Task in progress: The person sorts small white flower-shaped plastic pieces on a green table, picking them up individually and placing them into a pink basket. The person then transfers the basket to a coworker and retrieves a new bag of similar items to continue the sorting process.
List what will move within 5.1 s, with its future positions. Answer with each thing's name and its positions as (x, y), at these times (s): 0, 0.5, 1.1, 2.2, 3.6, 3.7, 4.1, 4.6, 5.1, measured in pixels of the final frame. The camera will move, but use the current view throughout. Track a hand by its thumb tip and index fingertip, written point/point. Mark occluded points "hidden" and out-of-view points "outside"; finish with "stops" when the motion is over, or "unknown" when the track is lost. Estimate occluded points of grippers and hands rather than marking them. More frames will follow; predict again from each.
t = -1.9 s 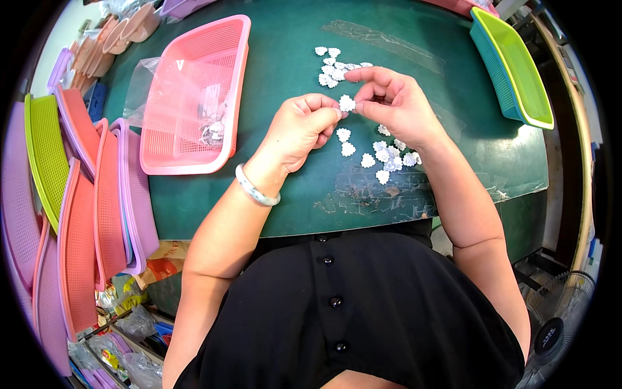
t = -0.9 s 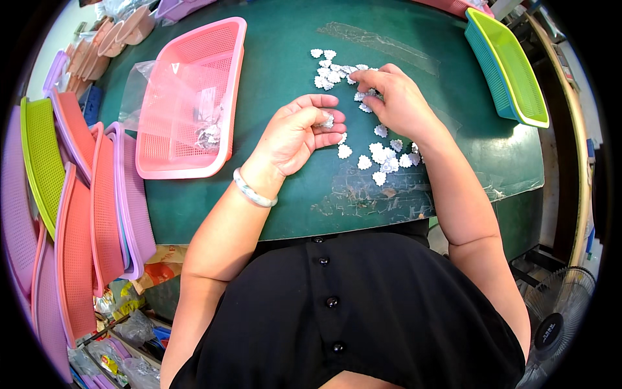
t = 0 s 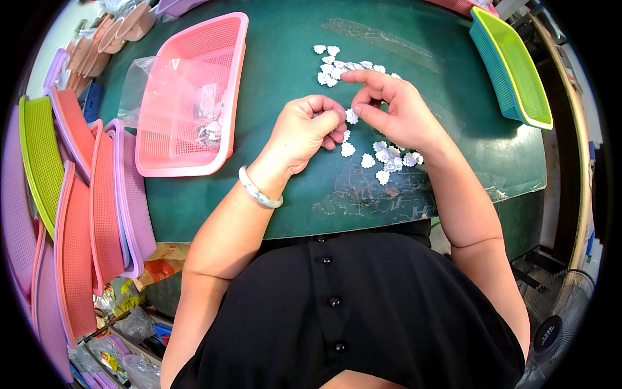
white flower-shaped plastic piece: (351, 116) (356, 118) (357, 121) (356, 120) (349, 107) (349, 107) (345, 110) (348, 106) (339, 110)
bunch of white flower-shaped plastic pieces: hidden hidden hidden (335, 147) (331, 140) (331, 140) (325, 135) stops
left hand: (342, 113)/(343, 114) (342, 123)/(348, 124) (347, 126)/(350, 130) (351, 129)/(355, 135) (344, 119)/(351, 123) (343, 116)/(351, 123) (335, 105)/(346, 121) (341, 108)/(342, 114) (333, 104)/(332, 112)
right hand: (360, 108)/(346, 81) (362, 109)/(347, 80) (360, 111)/(345, 82) (357, 109)/(341, 80) (359, 104)/(346, 77) (359, 104)/(346, 78) (356, 106)/(343, 79) (361, 107)/(342, 73) (368, 98)/(352, 66)

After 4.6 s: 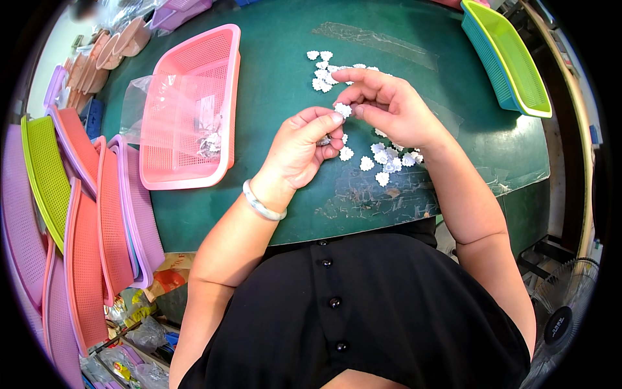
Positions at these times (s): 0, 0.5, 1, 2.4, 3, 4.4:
white flower-shaped plastic piece: (343, 111) (335, 115) (318, 127) hidden hidden hidden
white flower-shaped plastic piece: hidden hidden (365, 106) (345, 120) (344, 120) (336, 136)
white flower-shaped plastic piece: hidden hidden hidden hidden (365, 103) (346, 116)
left hand: (336, 113)/(338, 119) (328, 109)/(328, 118) (321, 112)/(328, 106) (335, 113)/(340, 117) (331, 114)/(337, 116) (334, 110)/(343, 125)
right hand: (356, 110)/(334, 78) (363, 101)/(344, 70) (378, 112)/(347, 82) (361, 117)/(337, 72) (375, 106)/(351, 80) (356, 105)/(341, 75)

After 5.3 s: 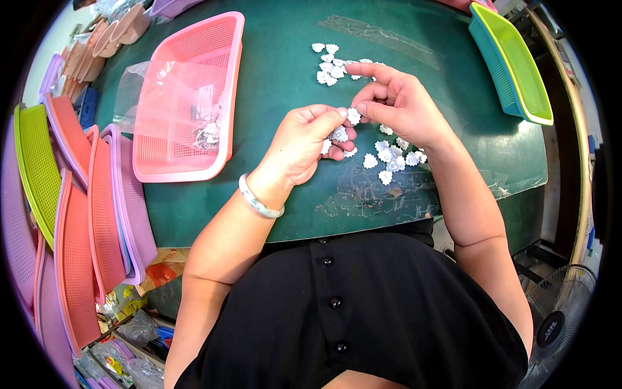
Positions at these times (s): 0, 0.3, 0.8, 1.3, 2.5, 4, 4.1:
bunch of white flower-shaped plastic pieces: (333, 139) (334, 140) (334, 139) (332, 139) (307, 122) hidden hidden
left hand: (343, 108)/(350, 122) (345, 111)/(350, 123) (337, 103)/(355, 126) (337, 105)/(353, 126) (313, 97)/(326, 96) (323, 101)/(323, 108) (323, 101)/(323, 108)
right hand: (362, 108)/(348, 72) (362, 109)/(349, 74) (362, 103)/(352, 69) (362, 103)/(349, 69) (343, 76)/(324, 51) (347, 105)/(337, 80) (347, 105)/(337, 80)

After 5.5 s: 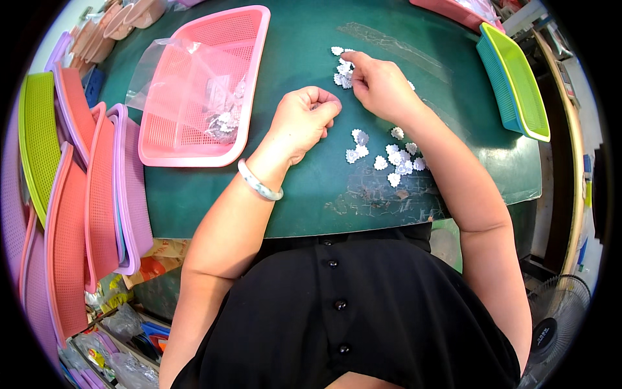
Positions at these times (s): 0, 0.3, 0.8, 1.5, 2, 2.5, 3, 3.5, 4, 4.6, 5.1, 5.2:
white flower-shaped plastic piece: hidden hidden (349, 94) (366, 141) hidden hidden hidden hidden hidden hidden hidden hidden
white flower-shaped plastic piece: hidden hidden hidden (340, 79) (333, 91) (346, 100) (370, 143) (370, 143) (370, 143) hidden hidden hidden
white flower-shaped plastic piece: hidden hidden hidden hidden hidden hidden (345, 69) (340, 96) (346, 101) (360, 129) hidden hidden
white flower-shaped plastic piece: hidden hidden hidden hidden hidden hidden hidden hidden (343, 70) (343, 70) (340, 77) (335, 81)
left hand: (343, 104)/(340, 107) (341, 102)/(340, 104) (341, 98)/(341, 103) (341, 127)/(342, 130) (337, 97)/(337, 102) (346, 103)/(347, 106) (344, 119)/(343, 119) (333, 92)/(336, 99) (342, 100)/(343, 108) (340, 115)/(342, 112) (331, 96)/(332, 97) (332, 93)/(333, 95)
right hand: (355, 86)/(347, 64) (349, 80)/(343, 53) (363, 93)/(354, 74) (359, 83)/(348, 61) (347, 97)/(330, 65) (361, 93)/(350, 64) (358, 76)/(344, 53) (354, 101)/(337, 67) (358, 99)/(351, 71) (371, 126)/(357, 104) (349, 77)/(327, 56) (349, 83)/(326, 56)

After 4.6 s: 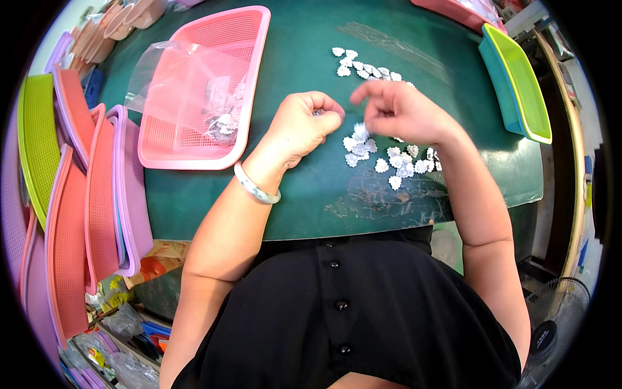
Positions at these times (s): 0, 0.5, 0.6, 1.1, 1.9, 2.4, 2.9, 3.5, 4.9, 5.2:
white flower-shaped plastic piece: (343, 71) (340, 78) (335, 82) (348, 99) (350, 99) (348, 99) (330, 99) hidden hidden hidden
bunch of white flower-shaped plastic pieces: hidden hidden hidden hidden (323, 129) (323, 126) (318, 120) (314, 119) (323, 127) (323, 128)
left hand: (340, 117)/(342, 114) (331, 97)/(332, 99) (332, 95)/(333, 97) (347, 107)/(347, 110) (339, 101)/(347, 105) (337, 102)/(347, 95) (325, 92)/(330, 97) (322, 94)/(328, 94) (337, 99)/(342, 111) (337, 98)/(341, 112)
right hand: (372, 128)/(357, 106) (350, 78)/(326, 57) (349, 84)/(325, 57) (358, 96)/(347, 62) (359, 99)/(352, 63) (358, 106)/(352, 63) (365, 80)/(354, 46) (354, 93)/(337, 65) (354, 94)/(348, 70) (354, 96)/(347, 70)

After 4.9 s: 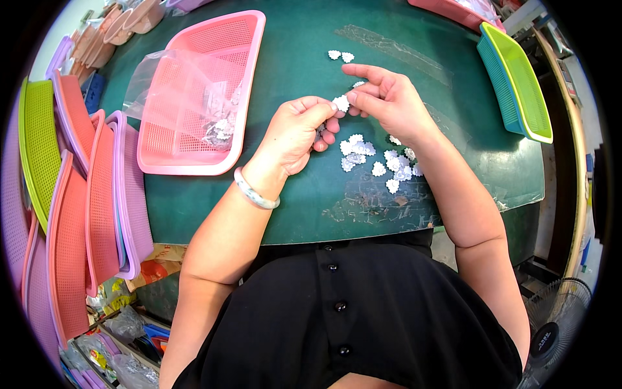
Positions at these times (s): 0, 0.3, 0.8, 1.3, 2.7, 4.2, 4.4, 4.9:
white flower-shaped plastic piece: hidden hidden hidden (359, 87) (350, 113) (336, 166) stops
white flower-shaped plastic piece: hidden hidden hidden hidden (370, 96) (350, 108) (351, 106) (346, 132)
left hand: (334, 103)/(339, 115) (333, 102)/(337, 116) (332, 101)/(338, 112) (329, 104)/(328, 109) (340, 114)/(342, 115) (337, 107)/(341, 112) (333, 106)/(342, 114) (332, 107)/(340, 114)
right hand: (351, 98)/(345, 73) (350, 100)/(344, 73) (353, 100)/(342, 69) (369, 86)/(356, 62) (379, 94)/(363, 69) (361, 118)/(339, 78) (360, 116)/(340, 77) (382, 102)/(361, 69)

